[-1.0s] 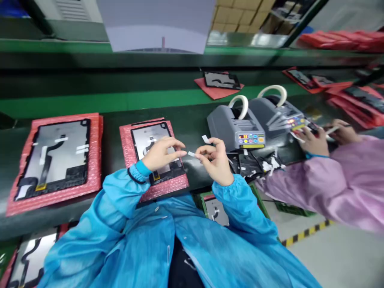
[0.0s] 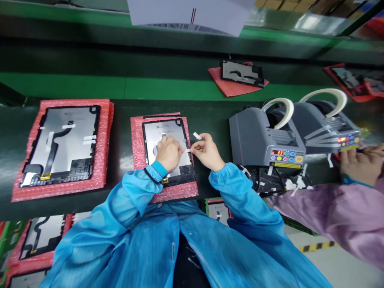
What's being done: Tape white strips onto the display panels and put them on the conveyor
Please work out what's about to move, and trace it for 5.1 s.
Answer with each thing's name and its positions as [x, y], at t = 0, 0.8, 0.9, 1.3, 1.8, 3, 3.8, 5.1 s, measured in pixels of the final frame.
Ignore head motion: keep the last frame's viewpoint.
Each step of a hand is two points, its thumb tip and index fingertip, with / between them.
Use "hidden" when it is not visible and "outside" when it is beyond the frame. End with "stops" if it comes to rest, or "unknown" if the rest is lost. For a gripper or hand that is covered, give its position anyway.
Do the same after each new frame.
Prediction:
display panel with flex cable: [168, 152] [168, 152] [168, 152] [168, 152] [168, 152] [168, 152] [137, 151] [62, 142]
display panel with flex cable: [242, 73] [242, 73] [242, 73] [242, 73] [242, 73] [242, 73] [242, 73] [175, 126]
pink bubble wrap sleeve: [167, 163] [167, 163] [167, 163] [167, 163] [167, 163] [167, 163] [135, 157] [59, 153]
pink bubble wrap sleeve: [237, 83] [237, 83] [237, 83] [237, 83] [237, 83] [237, 83] [237, 83] [178, 122]
white tape strip: [197, 136] [196, 136] [195, 139] [186, 145] [184, 146] [90, 134] stops
white tape strip: [187, 150] [186, 151] [90, 138] stops
left hand: [183, 149]/[180, 154] [179, 147]/[177, 146] [177, 142]/[177, 141] [182, 142]/[180, 146] [181, 143]/[178, 148] [172, 150]/[173, 146] [94, 153]/[98, 154] [148, 126]/[152, 126]
right hand: [190, 150]/[198, 139] [190, 146]/[198, 139] [192, 141]/[197, 141] [189, 143]/[189, 146] [187, 144]/[188, 146] [195, 157]/[186, 146] [153, 144]/[155, 133] unknown

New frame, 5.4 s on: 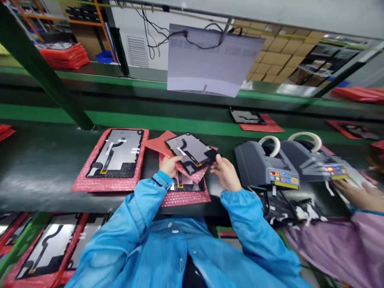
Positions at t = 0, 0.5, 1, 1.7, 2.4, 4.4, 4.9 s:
display panel with flex cable: [191, 152] [214, 179] [184, 170] [185, 173] stops
display panel with flex cable: [247, 117] [247, 117] [247, 117] [247, 117] [247, 117] hidden [189, 112]
pink bubble wrap sleeve: [180, 156] [179, 169] [182, 178] [186, 181] stops
pink bubble wrap sleeve: [263, 125] [263, 125] [263, 125] [263, 125] [263, 125] hidden [188, 125]
white tape strip: hidden hidden hidden [270, 186] [183, 160] [180, 155] hidden
left hand: [185, 152]/[181, 149] [179, 174]/[174, 168] [164, 170]/[162, 161] [178, 165]/[181, 166] [183, 176]/[185, 166] [178, 154]/[178, 150] [197, 130]/[191, 131]
right hand: [210, 155]/[210, 159] [233, 186]/[234, 179] [199, 177]/[201, 176] [266, 182]/[263, 188] [187, 158]/[185, 162] unknown

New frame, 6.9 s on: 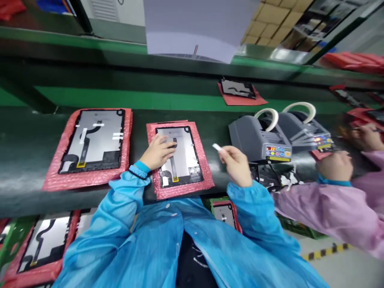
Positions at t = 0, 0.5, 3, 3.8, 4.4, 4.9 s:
white tape strip: [217, 147] [173, 143] [176, 141] stops
white tape strip: hidden hidden [295, 166] [226, 133] [209, 135] [206, 137]
white tape strip: hidden hidden [272, 163] [205, 150] [197, 153] [194, 154]
left hand: [172, 153]/[176, 151] [175, 159]/[177, 150] [206, 202]/[218, 207] [202, 151]/[198, 154] [192, 151]/[189, 156] [191, 153]/[188, 156]
right hand: [220, 150]/[220, 154] [179, 141]/[178, 145] [276, 164]/[289, 173] [211, 151]/[221, 145] [198, 152]/[205, 144] [196, 154]/[203, 145]

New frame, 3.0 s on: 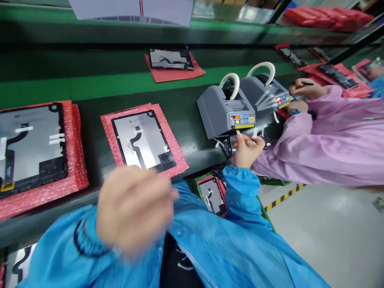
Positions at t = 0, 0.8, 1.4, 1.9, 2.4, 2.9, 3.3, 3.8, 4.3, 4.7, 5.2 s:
display panel with flex cable: [143, 144] [143, 144] [143, 144] [143, 144] [143, 144] [143, 144] [143, 144] [143, 144] [146, 147] [133, 146] [41, 159]
display panel with flex cable: [170, 58] [170, 58] [170, 58] [170, 58] [170, 58] [170, 58] [170, 58] [170, 58] [170, 58] [170, 58] [70, 57]
pink bubble wrap sleeve: [146, 149] [146, 149] [146, 149] [146, 149] [146, 149] [146, 149] [146, 149] [146, 149] [150, 153] [140, 155] [50, 167]
pink bubble wrap sleeve: [175, 70] [175, 70] [175, 70] [175, 70] [175, 70] [175, 70] [175, 70] [175, 70] [175, 70] [175, 70] [78, 74]
white tape strip: [255, 133] [177, 116] [167, 122] [166, 123] [160, 132] [160, 136] [160, 137] [160, 138] [50, 140] stops
white tape strip: [238, 134] [171, 136] [166, 141] [164, 143] [51, 145] stops
left hand: [160, 196]/[173, 198] [167, 136]/[163, 140] [159, 138]/[158, 145] [159, 141]/[156, 144] [157, 132]/[154, 136] [157, 134]/[155, 140] [157, 136]/[155, 141] [159, 139]/[158, 138] [114, 150]/[118, 154] [85, 145]/[88, 147] outside
right hand: [241, 134]/[254, 140] [174, 135]/[185, 125] [166, 138]/[172, 128] [166, 141]/[171, 129] [163, 132]/[165, 135] [164, 134]/[166, 136] [164, 136]/[166, 138] [168, 138]/[163, 138] [165, 131]/[167, 133] [145, 128]/[146, 117] [97, 76]/[108, 77]

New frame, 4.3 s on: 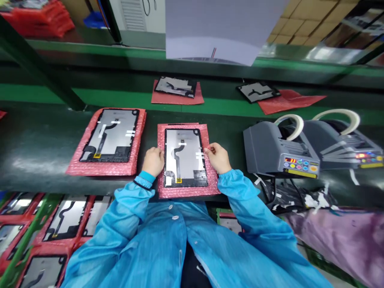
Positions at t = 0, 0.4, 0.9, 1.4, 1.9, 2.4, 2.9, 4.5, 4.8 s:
display panel with flex cable: [185, 158] [180, 153] [114, 142] [106, 138] stops
display panel with flex cable: [176, 86] [176, 86] [162, 84] [160, 83] [199, 147] [188, 156] hidden [188, 158] [188, 158]
pink bubble wrap sleeve: [187, 163] [182, 162] [116, 149] [105, 145] stops
pink bubble wrap sleeve: [177, 95] [177, 95] [161, 94] [156, 95] [194, 161] [182, 165] hidden [188, 166] [188, 166]
left hand: [160, 151]/[161, 155] [148, 142]/[148, 144] [86, 133]/[86, 136] [158, 162]/[161, 154] [172, 132]/[173, 140] [180, 146]/[175, 136] unknown
right hand: [206, 149]/[207, 151] [196, 142]/[197, 133] [166, 94]/[173, 96] [169, 80]/[169, 81] [197, 173]/[203, 157] [280, 192]/[292, 182] [301, 186]/[309, 164] [184, 142]/[186, 144] [197, 135]/[206, 138]

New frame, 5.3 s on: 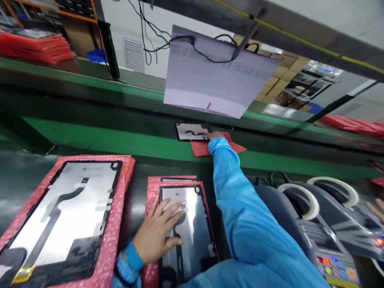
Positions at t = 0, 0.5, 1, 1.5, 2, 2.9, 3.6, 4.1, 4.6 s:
display panel with flex cable: [194, 131] [194, 137] [195, 144] [207, 246] [221, 278] [189, 253] stops
pink bubble wrap sleeve: [213, 146] [202, 149] [190, 151] [188, 278] [177, 272] [186, 267] stops
white tape strip: hidden hidden hidden hidden hidden outside [183, 226] [181, 223] [186, 224]
left hand: [181, 243]/[185, 213] [181, 241]/[185, 213] [182, 234]/[184, 212] [180, 219]/[181, 219] [182, 243]/[175, 224] [166, 235]/[166, 224] [181, 258]/[187, 231] [182, 259]/[187, 231] [181, 255]/[185, 222]

